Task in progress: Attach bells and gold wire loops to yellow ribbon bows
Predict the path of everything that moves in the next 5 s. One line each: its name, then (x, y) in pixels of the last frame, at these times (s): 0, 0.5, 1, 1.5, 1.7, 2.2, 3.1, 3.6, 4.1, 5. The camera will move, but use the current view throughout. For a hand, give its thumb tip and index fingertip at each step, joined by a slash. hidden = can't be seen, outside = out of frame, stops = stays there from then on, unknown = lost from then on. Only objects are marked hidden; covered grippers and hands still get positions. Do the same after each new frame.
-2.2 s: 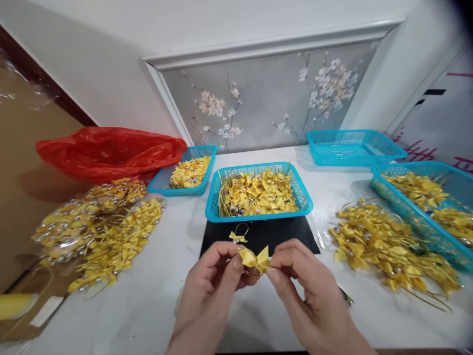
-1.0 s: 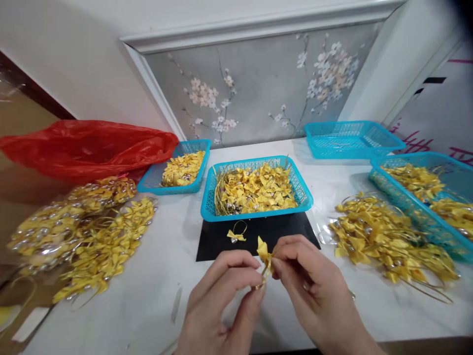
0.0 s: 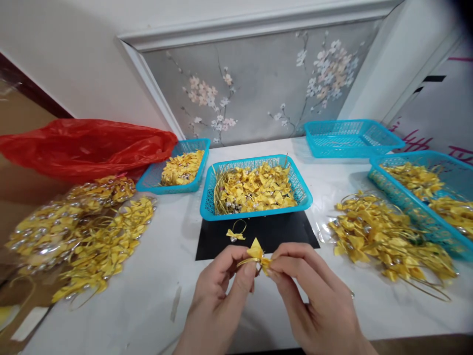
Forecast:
yellow ribbon bow with silver bell and gold loop: (259, 257) (258, 260) (255, 265) (261, 275) (264, 277) (264, 273) (258, 268) (258, 269) (260, 272) (256, 270)
left hand: (255, 262)/(259, 269) (254, 258)/(247, 295) (250, 256)/(262, 263) (255, 253)/(255, 289) (256, 257)/(255, 289) (249, 273)/(252, 288) (248, 275)/(250, 261) (259, 273)/(261, 275) (261, 275)/(260, 277) (256, 268)/(255, 275)
right hand: (281, 274)/(269, 276) (282, 275)/(267, 277) (275, 272)/(270, 258) (271, 278)/(267, 273) (275, 278)/(267, 247) (276, 275)/(269, 275) (279, 282)/(268, 283) (274, 267)/(273, 272) (276, 263)/(276, 267) (269, 262)/(258, 262)

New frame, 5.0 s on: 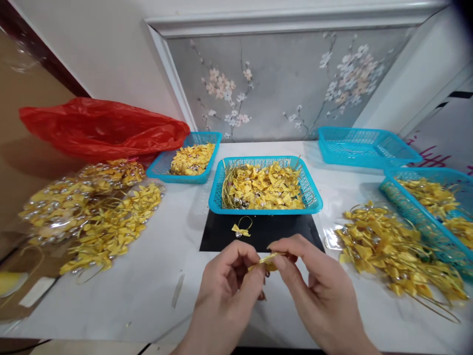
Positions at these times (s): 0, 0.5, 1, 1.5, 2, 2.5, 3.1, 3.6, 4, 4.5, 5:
yellow ribbon bow with silver bell and gold loop: (267, 263) (256, 259) (251, 260) (260, 258) (272, 259) (269, 256) (268, 258) (269, 267) (263, 258) (271, 263) (270, 258)
left hand: (266, 262)/(265, 269) (251, 259)/(257, 256) (247, 259)/(256, 256) (258, 259)/(262, 259) (268, 269)/(267, 245) (264, 259)/(267, 253) (253, 248)/(263, 251) (271, 250)/(269, 259) (264, 238)/(259, 252) (260, 244)/(264, 248) (265, 253)/(270, 272)
right hand: (281, 257)/(271, 255) (273, 279)/(270, 289) (265, 293)/(260, 305) (279, 260)/(270, 240) (281, 253)/(277, 253) (283, 260)/(282, 238) (280, 247)/(278, 269) (274, 247)/(282, 270) (278, 261)/(270, 273) (282, 260)/(279, 270) (283, 276)/(268, 278)

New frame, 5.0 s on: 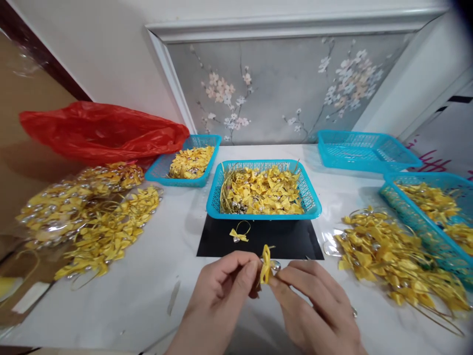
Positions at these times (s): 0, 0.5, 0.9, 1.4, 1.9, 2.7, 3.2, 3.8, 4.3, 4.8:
yellow ribbon bow with silver bell and gold loop: (267, 266) (264, 267) (263, 283) (264, 273) (269, 280) (272, 264) (268, 260) (268, 274) (273, 277) (272, 273)
left hand: (262, 262)/(267, 282) (258, 259)/(260, 285) (254, 259)/(258, 282) (260, 261)/(261, 284) (262, 271)/(269, 295) (256, 279)/(275, 266) (260, 268)/(278, 275) (275, 266)/(272, 270) (245, 261)/(248, 267) (270, 272)/(270, 291)
right hand: (280, 286)/(265, 288) (278, 290)/(264, 293) (273, 273)/(272, 280) (273, 267)/(273, 283) (270, 263)/(272, 281) (275, 250)/(274, 269) (273, 250)/(272, 271) (272, 254)/(271, 272) stops

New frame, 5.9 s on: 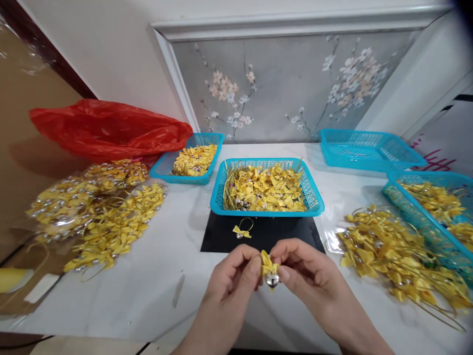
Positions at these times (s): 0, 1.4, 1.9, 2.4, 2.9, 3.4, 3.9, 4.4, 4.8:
yellow ribbon bow with silver bell and gold loop: (270, 270) (280, 250) (282, 254) (270, 252) (269, 248) (271, 255) (270, 251) (274, 255) (272, 260)
left hand: (260, 256)/(262, 275) (268, 247)/(278, 255) (280, 241)/(280, 259) (266, 235)/(264, 251) (259, 231)/(267, 242) (271, 243)/(266, 256) (260, 240)/(262, 250) (272, 258)/(265, 264) (275, 263)/(266, 268)
right hand: (275, 267)/(272, 266) (283, 245)/(277, 245) (285, 249)/(277, 253) (276, 248)/(273, 239) (279, 236)/(275, 231) (278, 239)/(274, 232) (280, 236)/(273, 234) (269, 234)/(272, 254) (272, 228)/(274, 255)

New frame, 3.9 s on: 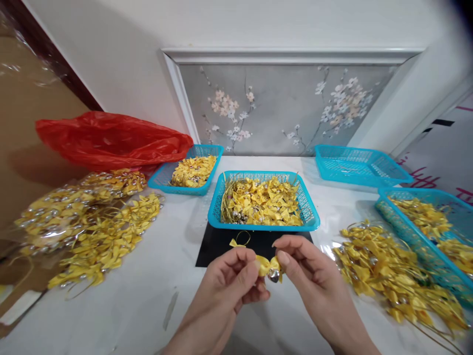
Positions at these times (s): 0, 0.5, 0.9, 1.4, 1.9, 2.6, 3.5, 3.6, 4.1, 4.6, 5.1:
yellow ribbon bow with silver bell and gold loop: (270, 268) (273, 272) (272, 278) (266, 277) (265, 269) (266, 274) (259, 264) (259, 263) (262, 258) (264, 254) (273, 250)
left hand: (260, 256)/(261, 266) (272, 275)/(265, 282) (275, 281)/(266, 286) (263, 273)/(266, 271) (266, 260)/(265, 270) (267, 253)/(262, 275) (254, 250)/(256, 260) (255, 251)/(257, 256) (261, 250)/(258, 259) (266, 239)/(262, 260) (257, 244)/(260, 265)
right hand: (280, 252)/(273, 250) (269, 250)/(272, 271) (272, 245)/(274, 273) (259, 254)/(264, 274) (277, 258)/(271, 261) (269, 258)/(273, 276) (266, 256)/(271, 275) (265, 258)/(269, 275) (266, 247)/(267, 260) (270, 242)/(267, 254) (281, 235)/(277, 242)

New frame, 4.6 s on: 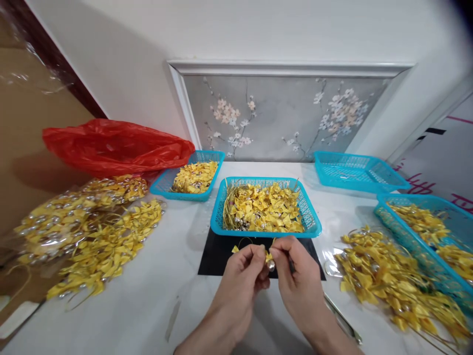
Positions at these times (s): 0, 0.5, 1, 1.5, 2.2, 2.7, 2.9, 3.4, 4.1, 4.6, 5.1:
yellow ribbon bow with silver bell and gold loop: (269, 261) (277, 257) (269, 263) (265, 262) (276, 272) (280, 287) (280, 291) (276, 288) (263, 270) (260, 268) (256, 271)
left hand: (271, 246)/(268, 267) (262, 251)/(266, 272) (262, 249)/(260, 265) (260, 251)/(258, 267) (258, 257)/(263, 272) (261, 288)/(278, 283) (252, 295)/(271, 278) (266, 273)/(266, 267) (248, 256)/(257, 266) (252, 261)/(251, 273) (254, 262)/(247, 281)
right hand: (275, 249)/(272, 261) (286, 242)/(282, 249) (290, 248)/(280, 249) (282, 265)/(280, 276) (284, 261)/(284, 279) (285, 278)/(285, 297) (288, 281)/(288, 304) (286, 276)/(282, 290) (270, 258)/(276, 279) (270, 281)/(256, 279) (275, 276)/(261, 286)

